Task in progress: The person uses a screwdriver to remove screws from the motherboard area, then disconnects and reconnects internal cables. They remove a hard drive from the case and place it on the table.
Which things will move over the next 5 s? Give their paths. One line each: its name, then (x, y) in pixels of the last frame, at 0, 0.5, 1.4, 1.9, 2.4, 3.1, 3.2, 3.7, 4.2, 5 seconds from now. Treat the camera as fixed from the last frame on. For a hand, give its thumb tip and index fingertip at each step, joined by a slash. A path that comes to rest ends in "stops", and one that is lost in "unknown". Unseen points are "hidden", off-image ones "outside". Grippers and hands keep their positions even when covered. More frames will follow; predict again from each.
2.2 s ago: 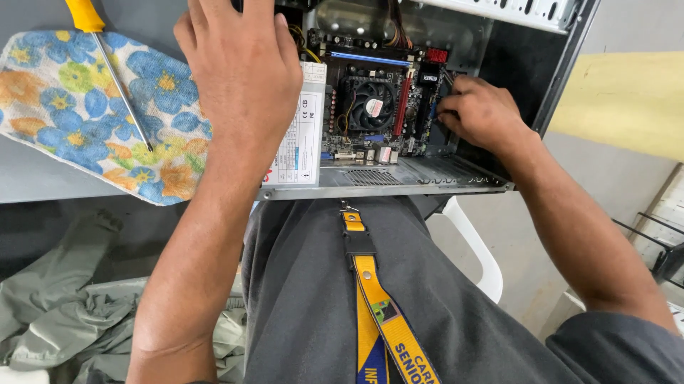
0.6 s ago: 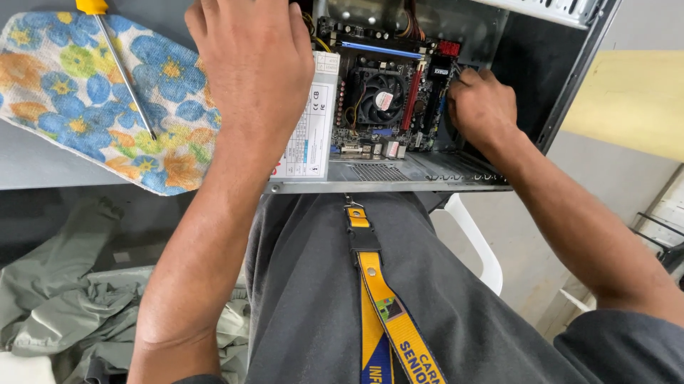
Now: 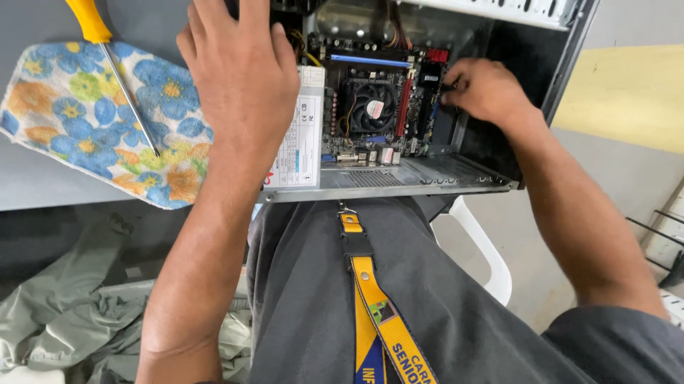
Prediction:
open black computer case: (401, 75) (414, 61) (427, 40) (435, 51) (461, 78) outside outside outside (578, 71) (418, 74)
bundle of multicolored internal wires: (449, 87) (436, 84) (430, 88) (427, 90) (427, 90) (427, 90) (427, 90) outside (653, 147) (474, 122)
left hand: (267, 22)/outside (271, 21)/outside (290, 28)/outside (398, 204)/(378, 192) (456, 224)/(422, 198) unknown
right hand: (449, 97)/(450, 85) (439, 100)/(456, 95) (446, 94)/(449, 96) (570, 142)/(566, 136) (541, 162)/(527, 156) (517, 133)/(500, 125) (537, 110)/(512, 97) (584, 11)/outside outside (472, 139)/(472, 110)

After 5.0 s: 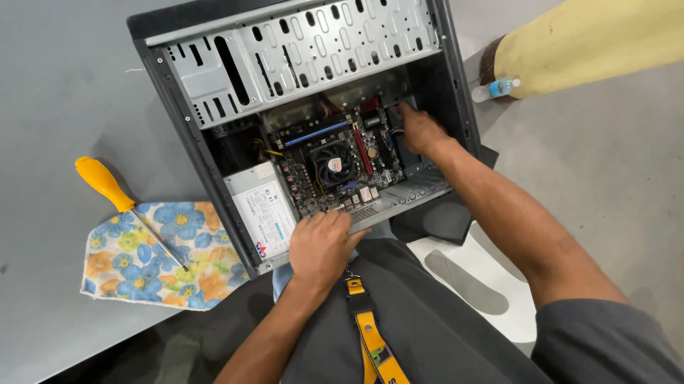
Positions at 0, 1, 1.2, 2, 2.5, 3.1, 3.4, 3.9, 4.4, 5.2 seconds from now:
open black computer case: (312, 123) (335, 132) (335, 133) (331, 131) (331, 117) outside outside outside outside outside
bundle of multicolored internal wires: (397, 123) (403, 128) (403, 128) (398, 137) (451, 145) (399, 86) (386, 83) (367, 71) (358, 103) (356, 97)
left hand: (363, 229)/(344, 228) (373, 241)/(355, 238) (374, 240)/(356, 237) (371, 239)/(351, 236) (378, 205)/(315, 227) outside outside outside outside outside
right hand: (408, 133)/(399, 110) (406, 144)/(413, 113) (406, 148)/(412, 115) (402, 158)/(404, 121) (546, 100)/(545, 98) (394, 62)/(395, 61) (382, 71)/(382, 68) (415, 82)/(393, 77) (372, 89)/(362, 100) (379, 75)/(376, 82)

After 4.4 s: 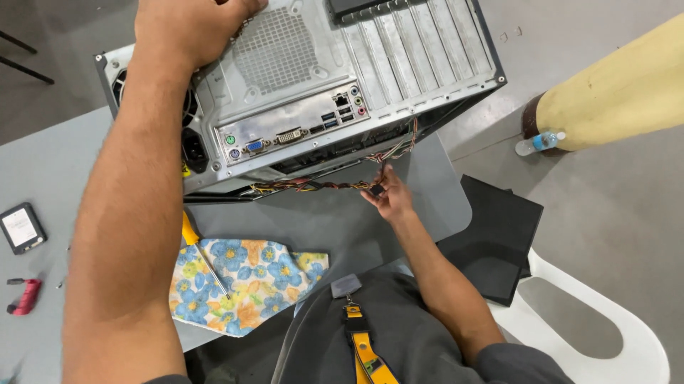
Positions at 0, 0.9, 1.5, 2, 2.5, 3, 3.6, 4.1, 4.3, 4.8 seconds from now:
open black computer case: (299, 91) (277, 97) (296, 130) (319, 149) (338, 152) (324, 164) stops
large yellow-handled screwdriver: (197, 245) (197, 245) (197, 245) (197, 245) (197, 245) (197, 245) (197, 245) (197, 245) (197, 245) (103, 268)
black SSD drive: (21, 228) (21, 228) (21, 228) (21, 228) (21, 228) (21, 228) outside (114, 216) stops
bundle of multicolored internal wires: (374, 176) (371, 170) (374, 139) (400, 168) (397, 176) stops
left hand: outside/(227, 8) (222, 5)/(161, 48) (301, 200)/(273, 212) (336, 262)/(306, 261) (350, 265)/(316, 271) (127, 257)/(132, 254) (12, 222)/outside (91, 229)/(73, 230) (54, 243)/(49, 243) (98, 213)/(96, 215)
right hand: (388, 165)/(380, 173) (393, 154)/(390, 158) (390, 164)/(381, 153) (407, 171)/(393, 167) (482, 189)/(471, 184) (311, 229)/(299, 227) (153, 329)/(161, 316) (151, 299)/(162, 289) (159, 277)/(177, 264) (187, 264)/(190, 267)

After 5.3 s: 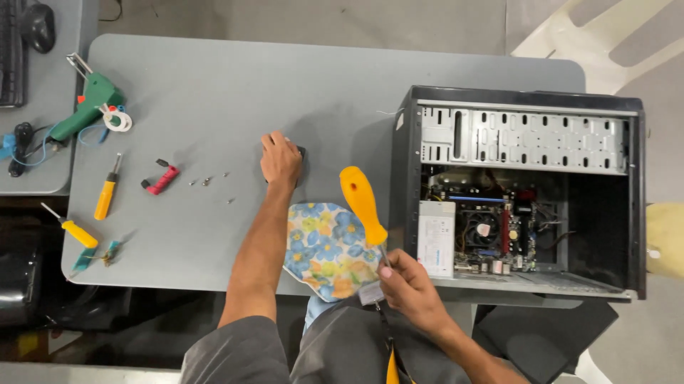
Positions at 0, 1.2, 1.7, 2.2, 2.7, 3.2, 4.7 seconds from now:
large yellow-handled screwdriver: (379, 243) (645, 225) (657, 221) outside (543, 326) hidden (439, 285)
black SSD drive: (293, 163) (570, 226) (560, 220) (537, 231) (554, 228) (543, 220) (639, 238)
left hand: (286, 141)/(283, 145) (526, 193)/(537, 206) (557, 187)/(561, 196) (543, 198)/(541, 210) (566, 194)/(568, 212) (546, 189)/(547, 204) (543, 181)/(551, 183)
right hand: (385, 268)/(391, 278) (592, 240)/(592, 239) (609, 233)/(599, 237) outside (553, 333)/(547, 330) (484, 288)/(486, 294) (626, 247)/(635, 244)

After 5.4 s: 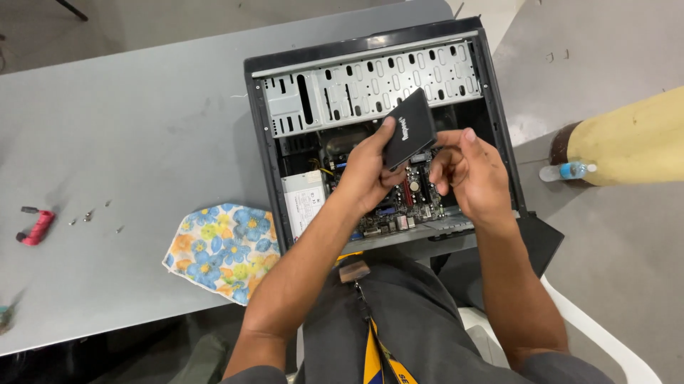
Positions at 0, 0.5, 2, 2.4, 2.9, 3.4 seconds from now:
black SSD drive: (408, 129) (335, 209) (396, 172) (432, 177) (464, 176) (475, 179)
coiled red SATA cable: (37, 227) (37, 227) (317, 193) (347, 201) (369, 193) (423, 267)
left hand: (393, 122)/(404, 140) (179, 197)/(187, 193) (352, 225)/(348, 217) (387, 234)/(385, 233) (398, 238)/(400, 232) (415, 241)/(414, 257)
right hand: (469, 130)/(432, 136) (333, 203)/(329, 191) (415, 156)/(395, 149) (446, 168)/(421, 119) (484, 172)/(493, 111) (495, 174)/(507, 114)

